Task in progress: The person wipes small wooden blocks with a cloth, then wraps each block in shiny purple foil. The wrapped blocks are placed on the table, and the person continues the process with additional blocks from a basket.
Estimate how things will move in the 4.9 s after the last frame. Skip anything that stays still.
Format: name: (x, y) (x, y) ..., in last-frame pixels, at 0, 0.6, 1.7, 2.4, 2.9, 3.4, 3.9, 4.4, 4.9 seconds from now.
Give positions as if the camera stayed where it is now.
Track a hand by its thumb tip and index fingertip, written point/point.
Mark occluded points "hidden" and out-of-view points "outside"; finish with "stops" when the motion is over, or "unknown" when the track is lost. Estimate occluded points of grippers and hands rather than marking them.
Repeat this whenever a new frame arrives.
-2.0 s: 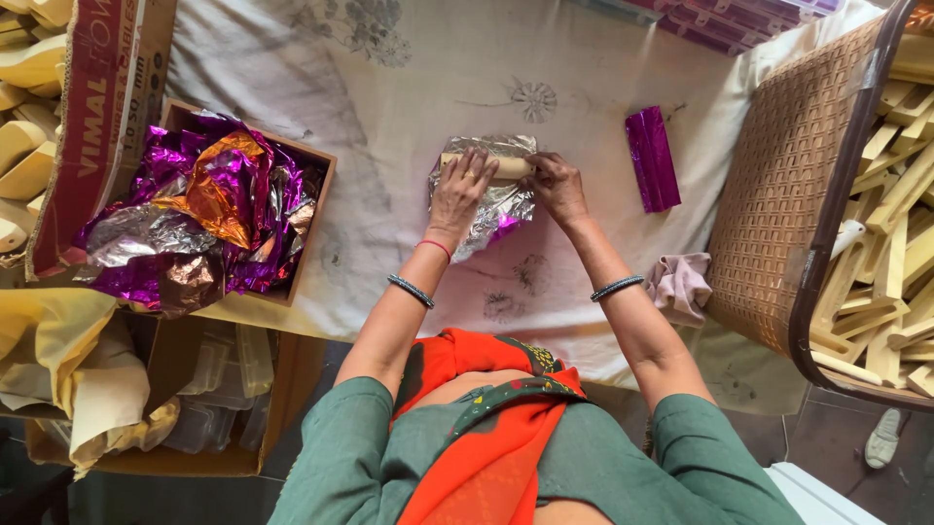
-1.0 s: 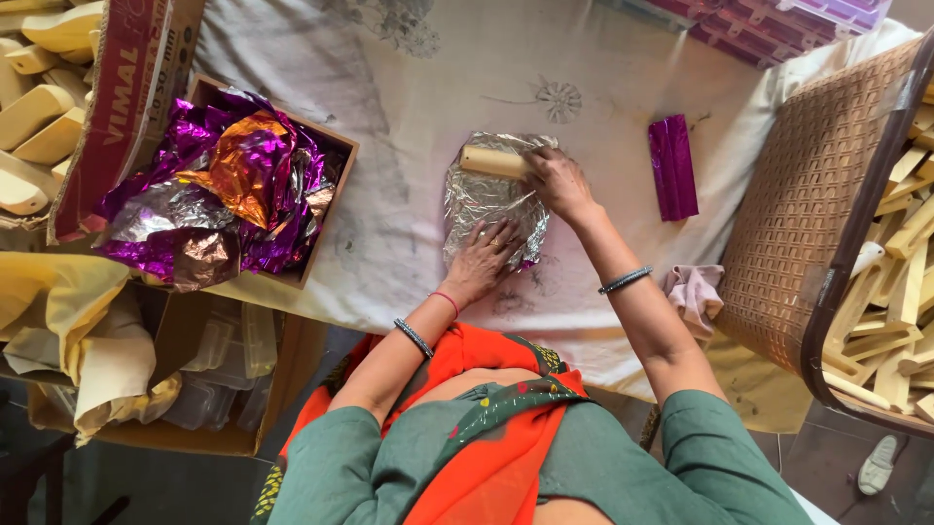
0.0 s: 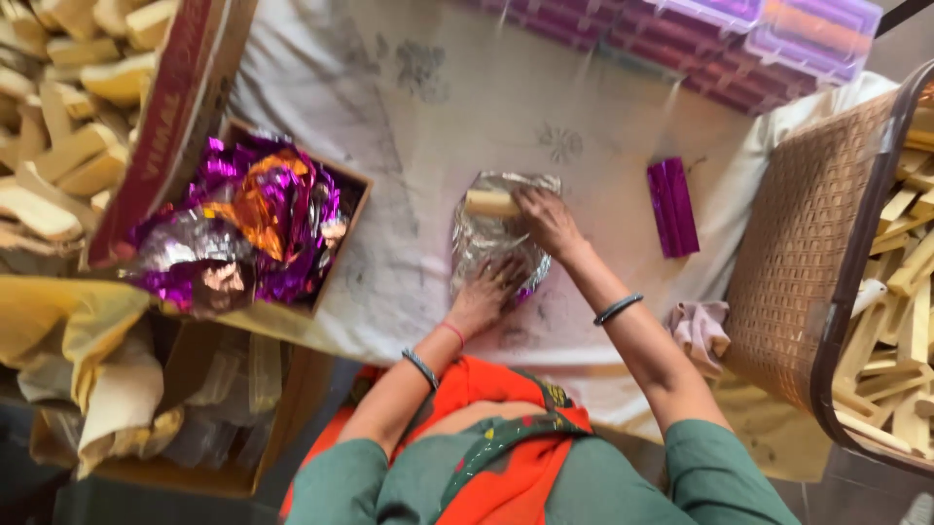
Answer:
small wooden block: (499, 204) (495, 206) (504, 222) (503, 241) (502, 242) hidden hidden hidden hidden
purple and silver foil sheet: (502, 238) (503, 236) (504, 252) (497, 261) (502, 257) (511, 267) (510, 262) (509, 254) (509, 276)
left hand: (515, 299)/(527, 271) (497, 242)/(502, 220) (496, 249)/(511, 223) (480, 220)/(473, 188) (474, 231)/(475, 230) (505, 237)/(506, 217) (490, 239)/(500, 225) (490, 238)/(504, 221) (505, 296)/(505, 290)
right hand: (516, 217)/(515, 191) (516, 225)/(512, 200) (537, 222)/(537, 215) (535, 251)/(534, 239) (535, 249)/(534, 235) (534, 261)/(534, 247) (537, 251)/(536, 231) stops

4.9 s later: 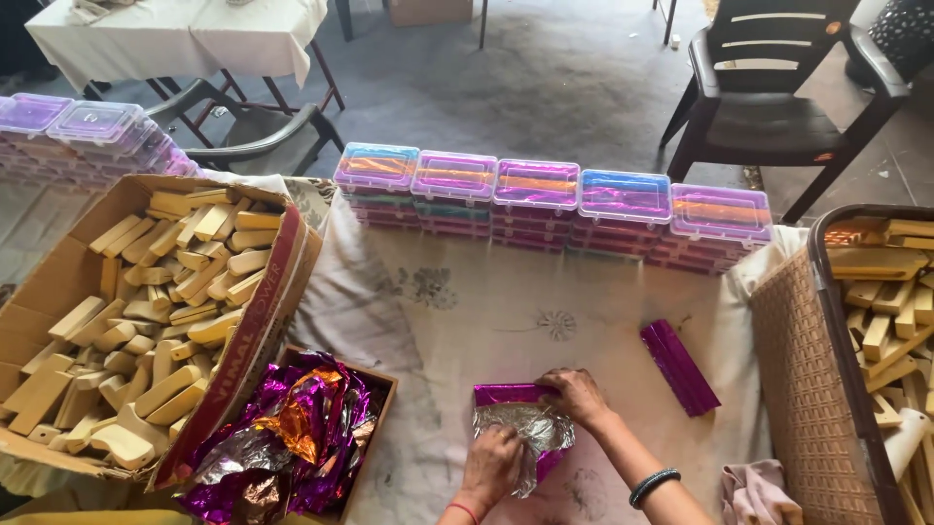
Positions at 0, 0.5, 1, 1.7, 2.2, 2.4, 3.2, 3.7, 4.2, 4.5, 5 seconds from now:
left hand: (522, 447)/(521, 441) (507, 400)/(504, 391) (498, 405)/(502, 399) (492, 407)/(496, 395) (508, 411)/(503, 380) (505, 412)/(506, 388) (530, 466)/(527, 438) (512, 397)/(508, 380) (512, 410)/(507, 396) (511, 412)/(509, 400) (521, 443)/(523, 428)
right hand: (543, 398)/(537, 380) (541, 400)/(535, 386) (533, 412)/(536, 400) (529, 410)/(531, 396) (533, 416)/(529, 393) (535, 409)/(531, 393) (534, 408)/(533, 390) (536, 417)/(534, 395) (539, 411)/(533, 387) (537, 405)/(532, 386) (535, 416)/(534, 397)

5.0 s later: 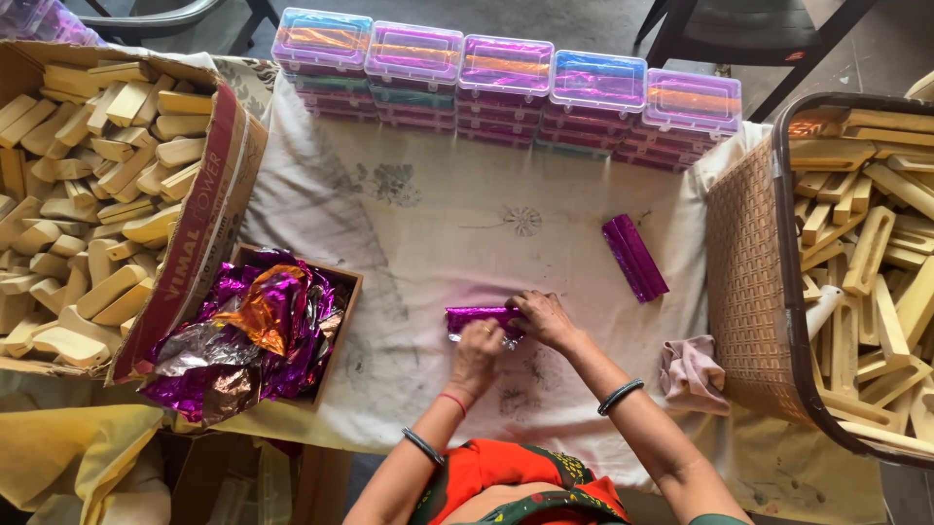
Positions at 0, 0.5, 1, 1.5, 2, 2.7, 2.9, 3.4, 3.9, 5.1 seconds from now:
purple and silver foil sheet: (487, 321) (490, 323) (499, 330) (505, 326) (514, 328) (499, 328) (495, 328) (491, 336) (515, 309) (636, 236)
left hand: (497, 349)/(500, 335) (521, 391)/(522, 359) (486, 333)/(488, 318) (485, 333)/(485, 318) (486, 331)/(487, 317) (486, 335)/(485, 321) (485, 337)/(486, 326) (477, 342)/(472, 328) (482, 362)/(478, 340) (487, 367)/(486, 356)
right hand: (511, 324)/(510, 306) (514, 332)/(516, 315) (513, 335)/(518, 320) (522, 319)/(525, 308) (534, 337)/(554, 316) (508, 325)/(506, 311) (509, 333)/(508, 317) (507, 349)/(506, 330) (529, 335)/(539, 320) (618, 272)/(631, 265)

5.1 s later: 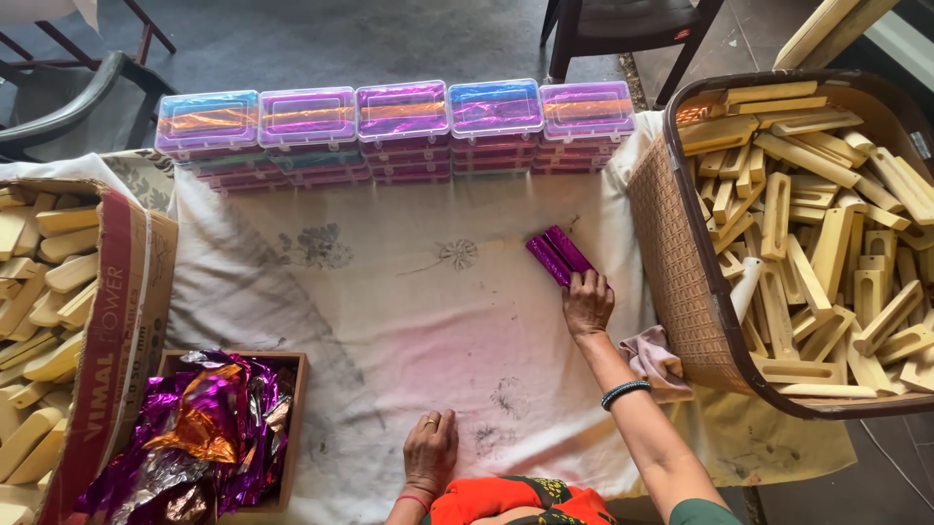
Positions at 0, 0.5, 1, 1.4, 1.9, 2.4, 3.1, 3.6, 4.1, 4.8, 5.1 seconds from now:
pale pink cloth: (654, 363) (659, 361) (622, 385) (621, 376) (628, 389) (628, 389) (628, 389) (628, 389) (628, 389) (598, 384) (438, 358)
slotted wooden block: (781, 258) (781, 258) (781, 258) (781, 258) (781, 258) (836, 251) (821, 260) (745, 299) (450, 390) (437, 385) (441, 383)
slotted wooden block: (830, 248) (830, 248) (830, 248) (830, 248) (830, 248) (830, 248) (842, 250) (775, 275) (484, 355) (512, 355) (512, 355)
left hand: (453, 425)/(449, 413) (448, 425)/(446, 411) (468, 477)/(463, 474) (475, 385)/(481, 394) (468, 385)/(476, 395) (467, 386)/(476, 396) (483, 389)/(493, 398) (476, 388)/(491, 389) (427, 366)/(450, 361) (429, 355)/(449, 362) (433, 351)/(452, 346)
right hand: (564, 288)/(575, 280) (593, 338)/(608, 320) (625, 411)/(618, 397) (609, 400)/(608, 382) (783, 288)/(820, 265) (843, 277)/(847, 272) (786, 274)/(853, 260) (726, 301)/(769, 294) (488, 369)/(495, 356) (599, 381)/(603, 370) (445, 364)/(446, 342)

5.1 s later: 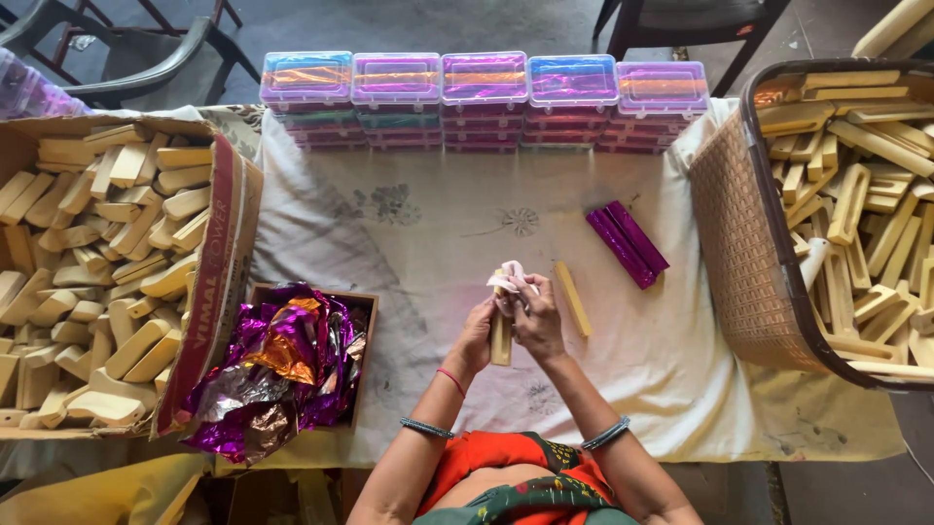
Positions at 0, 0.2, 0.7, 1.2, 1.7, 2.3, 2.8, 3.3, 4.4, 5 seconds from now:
pale pink cloth: (511, 286) (489, 309) (491, 304) (491, 316) (480, 291) (489, 264) (495, 283) (491, 329) (458, 330) (485, 264)
slotted wooden block: (502, 321) (484, 313) (485, 297) (484, 302) (489, 300) (491, 316) (488, 320) (478, 307) (471, 297) (489, 324)
left hand: (495, 294)/(511, 292) (480, 294)/(494, 293) (481, 283)/(494, 283) (478, 280)/(492, 284) (460, 274)/(499, 271) (475, 282)/(503, 283) (480, 284)/(498, 291) (465, 283)/(479, 284) (458, 282)/(474, 286) (490, 295)/(503, 293)
right hand: (511, 300)/(512, 281) (493, 337)/(488, 315) (497, 326)/(491, 311) (498, 332)/(492, 325) (483, 310)/(482, 293) (492, 276)/(499, 262) (500, 290)/(502, 284) (500, 332)/(499, 315) (472, 342)/(473, 318) (490, 254)/(487, 252)

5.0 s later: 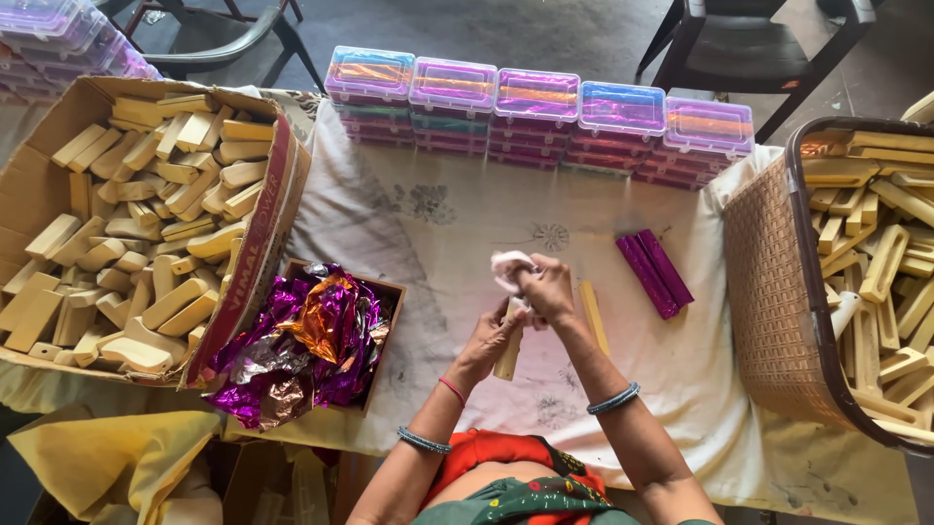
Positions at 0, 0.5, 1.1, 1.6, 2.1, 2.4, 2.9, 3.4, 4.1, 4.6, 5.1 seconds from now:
pale pink cloth: (515, 277) (487, 341) (520, 285) (530, 287) (515, 289) (508, 312) (496, 337) (479, 338) (541, 313) (541, 329) (596, 315)
slotted wooden block: (511, 335) (483, 302) (513, 338) (517, 331) (505, 323) (497, 321) (493, 299) (494, 301) (521, 338) (487, 293) (489, 287)
left hand: (514, 308)/(526, 309) (473, 282)/(489, 282) (508, 304)/(522, 306) (521, 311)/(534, 327) (493, 296)/(513, 309) (492, 297)/(513, 308) (490, 292)/(503, 302) (480, 292)/(495, 307) (527, 327)/(529, 337) (486, 299)/(473, 283) (513, 317)/(509, 307)
right hand: (519, 270)/(516, 268) (494, 364)/(498, 339) (523, 285)/(528, 267) (530, 281)/(528, 277) (519, 301)/(523, 278) (508, 332)/(505, 310) (508, 361)/(495, 333) (492, 363)/(488, 335) (561, 290)/(564, 291) (532, 350)/(553, 318) (625, 325)/(624, 322)

